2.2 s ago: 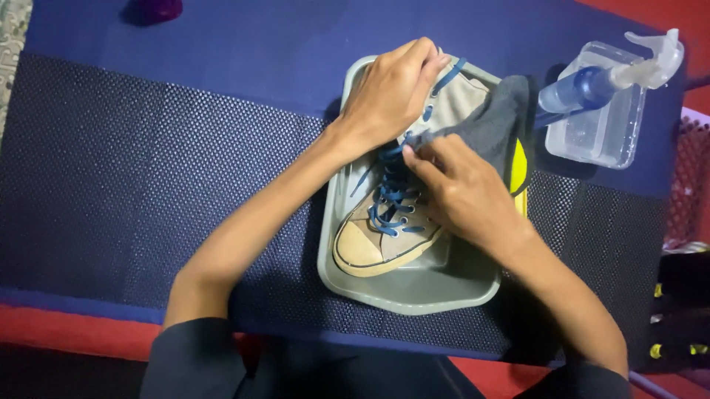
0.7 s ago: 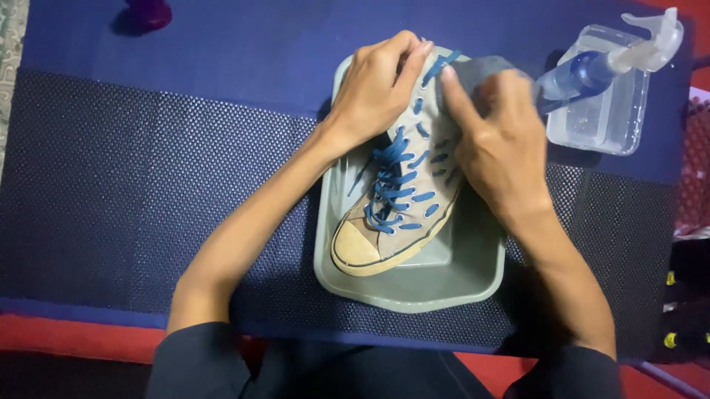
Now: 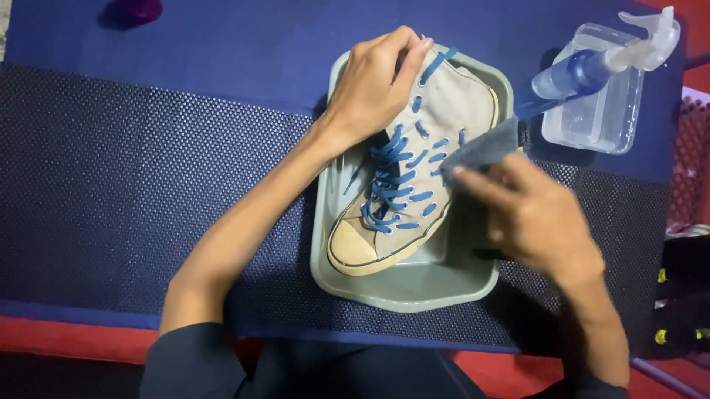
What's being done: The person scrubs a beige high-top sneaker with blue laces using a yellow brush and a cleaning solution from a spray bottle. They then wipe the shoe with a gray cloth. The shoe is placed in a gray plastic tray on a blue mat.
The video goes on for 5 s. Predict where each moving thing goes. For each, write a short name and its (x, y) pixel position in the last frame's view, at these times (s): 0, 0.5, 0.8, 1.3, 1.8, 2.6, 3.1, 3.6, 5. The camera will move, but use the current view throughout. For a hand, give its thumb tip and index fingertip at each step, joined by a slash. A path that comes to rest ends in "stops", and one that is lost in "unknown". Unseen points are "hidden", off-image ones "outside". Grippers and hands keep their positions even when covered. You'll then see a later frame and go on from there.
gray cloth with yellow underside: (486, 149) (493, 136) (484, 124) (486, 119) (491, 119) (484, 129) (487, 130) (483, 118) (484, 115)
right hand: (502, 211)/(460, 170) (470, 182)/(453, 142) (491, 151)/(472, 118) (511, 152)/(466, 115) (511, 145)/(484, 111) (485, 170)/(455, 145) (445, 162)/(440, 137) (479, 141)/(438, 130) (504, 150)/(456, 128)

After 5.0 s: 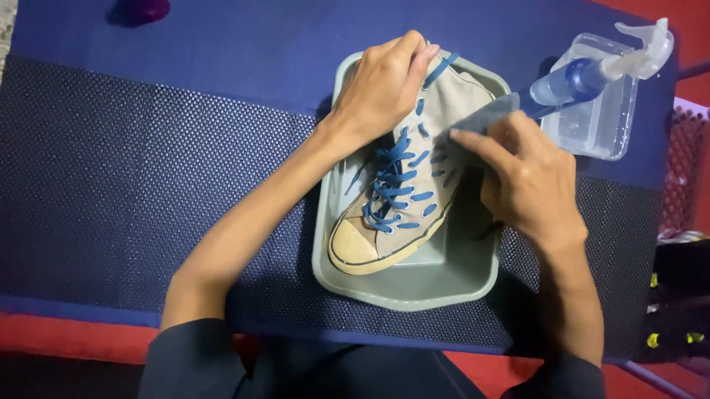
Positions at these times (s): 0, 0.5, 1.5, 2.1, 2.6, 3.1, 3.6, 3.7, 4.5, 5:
gray cloth with yellow underside: (486, 119) (482, 107) (470, 119) (475, 114) (473, 122) (473, 108) (492, 111) (577, 133) (449, 145) (465, 125)
beige high-top sneaker with blue laces: (410, 172) (406, 176) (398, 186) (400, 182) (400, 182) (406, 172) (412, 171) (412, 170) (396, 205) (403, 178)
right hand: (504, 153)/(458, 130) (424, 151)/(416, 138) (407, 164)/(395, 160) (412, 151)/(406, 148) (418, 169)/(405, 161) (437, 142)/(427, 143) (510, 162)/(473, 132) (608, 131)/(625, 102) (418, 200)/(400, 188) (444, 176)/(425, 161)

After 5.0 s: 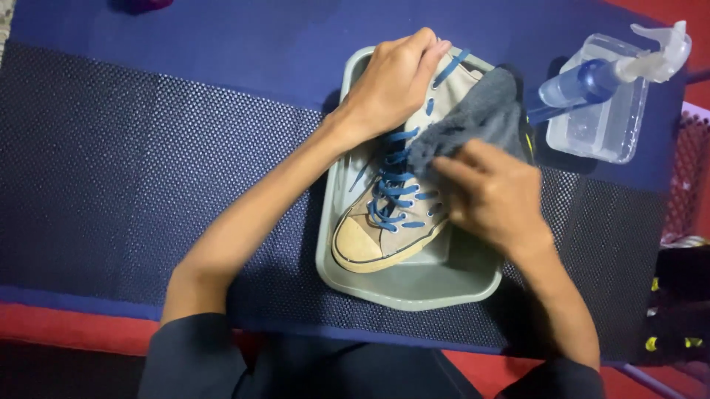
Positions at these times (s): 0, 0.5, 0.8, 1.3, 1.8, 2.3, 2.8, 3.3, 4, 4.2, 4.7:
gray cloth with yellow underside: (475, 124) (474, 125) (473, 129) (473, 116) (479, 127) (485, 123) (472, 130) (472, 128) (480, 140) (482, 146) (602, 233)
beige high-top sneaker with blue laces: (410, 177) (410, 176) (405, 178) (416, 176) (415, 174) (419, 172) (414, 174) (417, 174) (419, 172) (420, 172) (427, 172)
right hand: (452, 176)/(433, 160) (481, 179)/(451, 172) (448, 199)/(423, 180) (456, 161)/(440, 151) (489, 172)/(466, 166) (497, 157)/(474, 158) (465, 189)/(438, 176) (485, 185)/(458, 171) (484, 201)/(461, 191) (470, 216)/(439, 201) (678, 245)/(687, 232)

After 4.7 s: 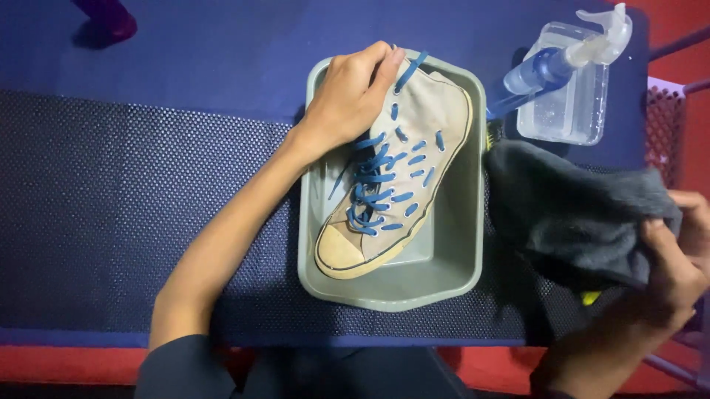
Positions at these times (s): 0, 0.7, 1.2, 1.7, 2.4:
gray cloth with yellow underside: (579, 216) (527, 214) (529, 225) (569, 210) (578, 209)
yellow brush: (489, 140) (489, 140) (489, 140) (489, 140) (517, 155)
left hand: (399, 55)/(371, 83) (391, 147)/(383, 108) (389, 172)/(361, 161) (397, 181)/(373, 152) (402, 133)/(372, 123)
right hand: (649, 221)/(656, 207) (502, 234)/(522, 198) (555, 235)/(590, 223) (610, 232)/(627, 227) (505, 175)/(501, 167)

